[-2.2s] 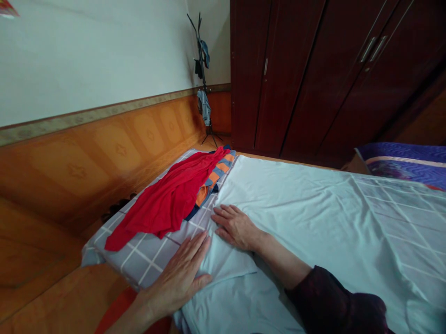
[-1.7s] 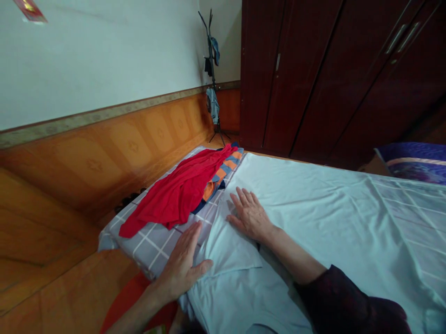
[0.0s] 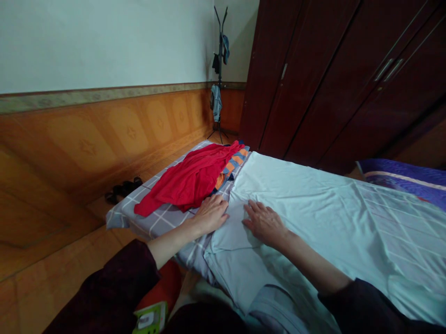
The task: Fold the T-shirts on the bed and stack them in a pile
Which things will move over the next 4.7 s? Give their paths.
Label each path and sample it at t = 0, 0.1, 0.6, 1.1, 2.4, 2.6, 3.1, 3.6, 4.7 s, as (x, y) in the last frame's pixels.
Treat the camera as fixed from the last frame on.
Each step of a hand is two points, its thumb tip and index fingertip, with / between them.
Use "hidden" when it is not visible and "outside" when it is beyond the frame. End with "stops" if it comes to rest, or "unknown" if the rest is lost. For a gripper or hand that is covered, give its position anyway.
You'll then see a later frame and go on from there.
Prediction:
light gray T-shirt: (296, 227) (296, 232) (296, 238) (306, 245) (287, 210) (283, 212) (283, 210) (283, 208) (287, 209)
left hand: (227, 215)/(227, 210) (226, 219)/(229, 214) (217, 279)/(232, 287) (287, 316)/(281, 312) (397, 255)/(388, 252) (376, 272)/(374, 243) (354, 245)/(351, 230) (342, 238)/(338, 239) (335, 246)/(350, 239)
right hand: (247, 221)/(246, 208) (246, 230)/(244, 213) outside/(264, 311) outside (362, 320)/(354, 278) outside outside outside outside

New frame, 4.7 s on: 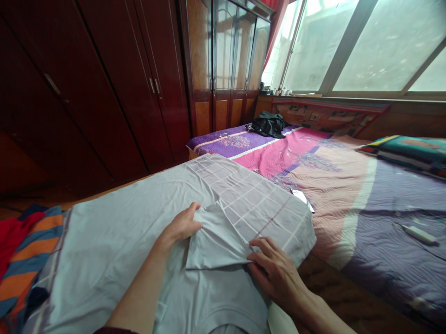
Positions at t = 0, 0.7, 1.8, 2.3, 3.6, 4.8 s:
light gray T-shirt: (146, 246) (155, 243) (169, 264) (162, 267) (165, 269) (174, 276)
left hand: (198, 225)/(202, 209) (232, 238)/(215, 208) (195, 229)/(191, 201) (81, 296)/(93, 280) outside/(200, 317) outside
right hand: (254, 263)/(249, 267) (228, 215)/(222, 206) (229, 274)/(215, 250) outside/(161, 328) (253, 301)/(234, 266) (275, 275)/(255, 268)

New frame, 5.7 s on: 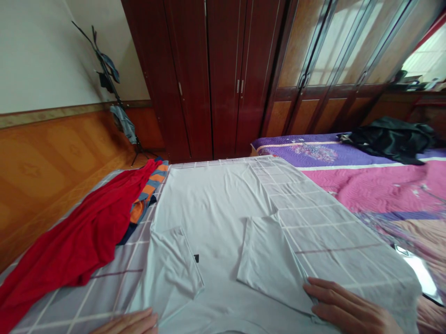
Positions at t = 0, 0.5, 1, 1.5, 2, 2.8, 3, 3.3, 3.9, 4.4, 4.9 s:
light gray T-shirt: hidden hidden (211, 199) (212, 196) (213, 197) (216, 209) (215, 209) (214, 214) (217, 210) (209, 214) (211, 210)

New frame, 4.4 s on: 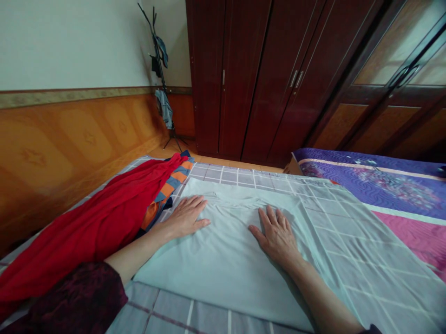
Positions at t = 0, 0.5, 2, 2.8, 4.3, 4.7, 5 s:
light gray T-shirt: (229, 246) (231, 241) (216, 242) (220, 245) (224, 241) (235, 245) (238, 242)
left hand: (208, 220)/(210, 203) (218, 226)/(227, 213) (210, 213)/(215, 198) (209, 213)/(214, 196) (208, 212)/(217, 195) (245, 215)/(253, 204) (249, 216)/(255, 205)
right hand: (253, 225)/(261, 209) (253, 226)/(261, 209) (215, 214)/(213, 202) (212, 216)/(211, 196) (250, 218)/(252, 204) (252, 220)/(249, 205) (261, 215)/(260, 201)

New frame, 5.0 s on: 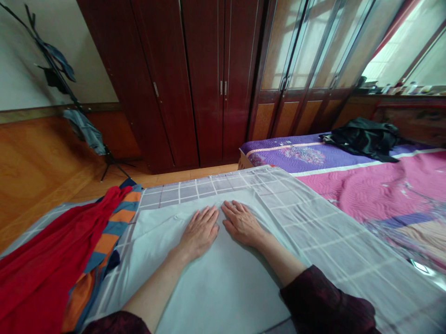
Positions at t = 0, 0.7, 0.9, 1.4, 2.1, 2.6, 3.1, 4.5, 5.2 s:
light gray T-shirt: (213, 262) (210, 265) (212, 261) (205, 268) (197, 270) (209, 263) (208, 268) (186, 277) (145, 281)
left hand: (216, 227)/(219, 212) (218, 228)/(220, 212) (218, 228)/(219, 213) (218, 228)/(218, 213) (219, 234)/(220, 215) outside/(217, 322) outside/(140, 313) (119, 280)/(135, 266) (110, 302)/(119, 274)
right hand: (227, 220)/(222, 206) (234, 220)/(239, 201) (246, 221)/(252, 204) (254, 281)/(253, 243) (293, 288)/(285, 261) (236, 329)/(233, 279) (302, 281)/(303, 252) (251, 238)/(247, 236) outside

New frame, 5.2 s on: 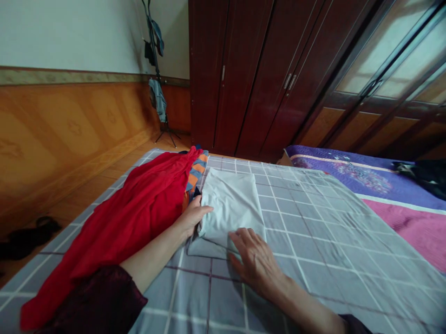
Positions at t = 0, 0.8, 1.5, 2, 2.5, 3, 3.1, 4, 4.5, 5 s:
light gray T-shirt: (231, 209) (235, 216) (239, 217) (258, 248) (244, 244) (245, 236) (245, 236) (247, 236) (246, 239) (238, 238)
left hand: (215, 210)/(212, 200) (197, 240)/(202, 229) (191, 255)/(199, 256) (236, 287)/(237, 291) (257, 202)/(258, 197) (259, 192)/(261, 186) (257, 189)/(259, 186) (275, 210)/(269, 193) (252, 195)/(250, 184) (213, 191)/(213, 185)
right hand: (237, 253)/(230, 238) (280, 264)/(280, 274) (288, 264)/(283, 274) (320, 290)/(311, 294) (265, 270)/(258, 236) (264, 267)/(262, 231) (265, 266)/(263, 231) (265, 271)/(260, 234) (264, 269)/(260, 234) (262, 266)/(259, 233)

